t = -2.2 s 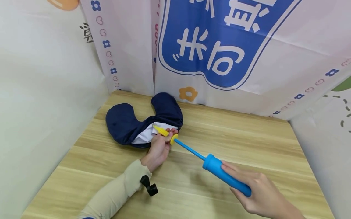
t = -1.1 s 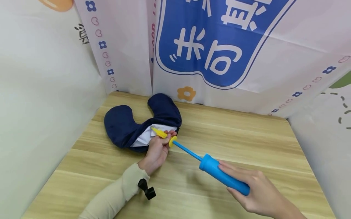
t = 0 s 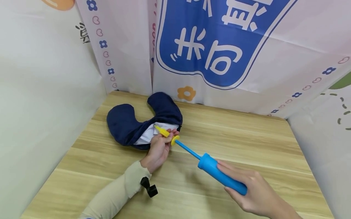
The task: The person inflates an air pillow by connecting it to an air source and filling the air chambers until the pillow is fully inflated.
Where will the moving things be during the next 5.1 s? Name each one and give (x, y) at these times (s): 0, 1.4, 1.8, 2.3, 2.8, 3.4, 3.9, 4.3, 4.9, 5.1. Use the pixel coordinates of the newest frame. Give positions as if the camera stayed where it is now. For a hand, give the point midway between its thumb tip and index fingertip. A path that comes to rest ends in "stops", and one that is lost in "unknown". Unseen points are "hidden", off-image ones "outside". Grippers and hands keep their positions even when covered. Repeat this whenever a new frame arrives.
blue hand pump with yellow nozzle: (208, 164) (205, 164) (180, 151) (198, 158) (195, 155) (187, 152) (203, 161) (180, 152) (203, 164) (203, 165)
left hand: (168, 130) (165, 133) (164, 133) (165, 129) (161, 126) (164, 131) (164, 127) (166, 134) (170, 132) (171, 132)
right hand: (214, 175) (210, 175) (183, 161) (204, 169) (199, 167) (190, 162) (209, 175) (183, 162) (207, 178) (205, 179)

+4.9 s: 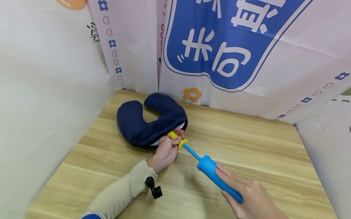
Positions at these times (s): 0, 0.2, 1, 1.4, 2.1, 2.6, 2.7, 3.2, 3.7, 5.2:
navy blue U-shaped inflatable neck pillow: (152, 127) (153, 126) (150, 126) (149, 125) (149, 125) (146, 123) (146, 123) (146, 125) stops
blue hand pump with yellow nozzle: (207, 165) (207, 167) (203, 164) (201, 162) (199, 160) (198, 159) (191, 157) (191, 155) (209, 164) (194, 156)
left hand: (175, 133) (175, 132) (171, 132) (171, 132) (170, 132) (167, 129) (165, 130) (168, 132) (171, 131) (175, 135)
right hand: (211, 181) (209, 181) (206, 177) (205, 175) (202, 170) (202, 171) (194, 167) (194, 165) (214, 175) (197, 165)

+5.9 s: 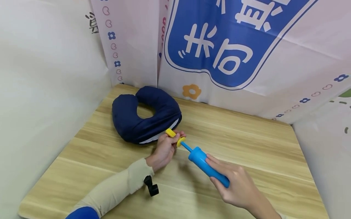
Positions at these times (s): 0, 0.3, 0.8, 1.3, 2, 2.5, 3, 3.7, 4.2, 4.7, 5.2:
navy blue U-shaped inflatable neck pillow: (148, 123) (148, 124) (149, 123) (149, 120) (151, 115) (152, 115) (156, 116) (159, 119) (157, 120) (161, 122) (161, 123)
blue hand pump with yellow nozzle: (199, 158) (190, 152) (191, 148) (191, 149) (191, 146) (192, 146) (200, 146) (219, 148) (247, 140) (242, 139) (242, 141)
left hand: (176, 133) (177, 135) (165, 133) (158, 127) (158, 125) (158, 125) (160, 127) (160, 130) (161, 132) (166, 136) (166, 137)
right hand: (202, 167) (192, 160) (192, 156) (192, 156) (189, 148) (177, 141) (183, 142) (205, 144) (232, 137) (228, 137) (227, 137)

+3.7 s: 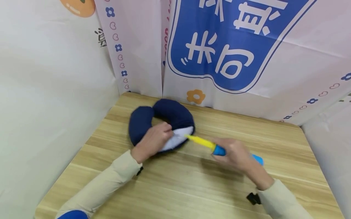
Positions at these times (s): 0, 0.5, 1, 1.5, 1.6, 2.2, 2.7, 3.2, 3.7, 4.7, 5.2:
navy blue U-shaped inflatable neck pillow: (164, 124) (162, 125) (166, 127) (166, 127) (166, 127) (166, 127) (167, 128) (170, 129) (170, 130) stops
blue hand pump with yellow nozzle: (222, 151) (252, 143) (247, 142) (247, 143) (248, 143) (248, 146) (246, 145) (252, 149) stops
left hand: (165, 134) (166, 137) (170, 140) (171, 141) (171, 141) (171, 142) (171, 141) (175, 142) (176, 143) stops
right hand: (210, 147) (237, 140) (234, 140) (233, 140) (233, 140) (233, 141) (226, 137) (191, 141) (182, 144) (178, 147) (179, 147)

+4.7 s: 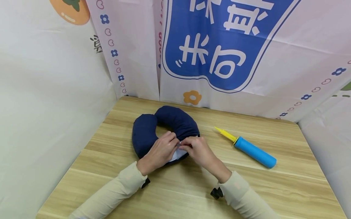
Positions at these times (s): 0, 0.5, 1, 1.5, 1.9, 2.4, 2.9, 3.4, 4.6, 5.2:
navy blue U-shaped inflatable neck pillow: (168, 132) (169, 132) (169, 133) (169, 133) (169, 133) (169, 133) (166, 137) (165, 140) (172, 132) (174, 132)
left hand: (174, 145) (174, 145) (172, 144) (174, 146) (169, 143) (166, 142) (171, 149) (168, 154) (147, 133) (171, 159)
right hand: (174, 147) (176, 148) (175, 146) (175, 148) (176, 147) (173, 147) (177, 151) (195, 137) (180, 154) (175, 156)

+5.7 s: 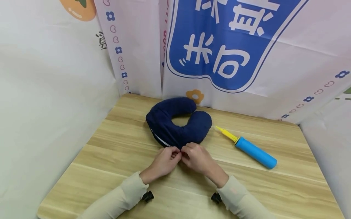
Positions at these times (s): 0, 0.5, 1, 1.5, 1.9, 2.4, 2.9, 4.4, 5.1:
navy blue U-shaped inflatable neck pillow: (177, 130) (178, 128) (178, 126) (179, 127) (180, 127) (179, 128) (179, 128) (183, 131) (182, 136)
left hand: (177, 153) (177, 153) (173, 148) (163, 143) (167, 145) (160, 143) (166, 144) (155, 148) (145, 129)
right hand: (177, 154) (180, 150) (177, 142) (183, 143) (180, 144) (186, 143) (179, 145) (177, 147) (205, 135)

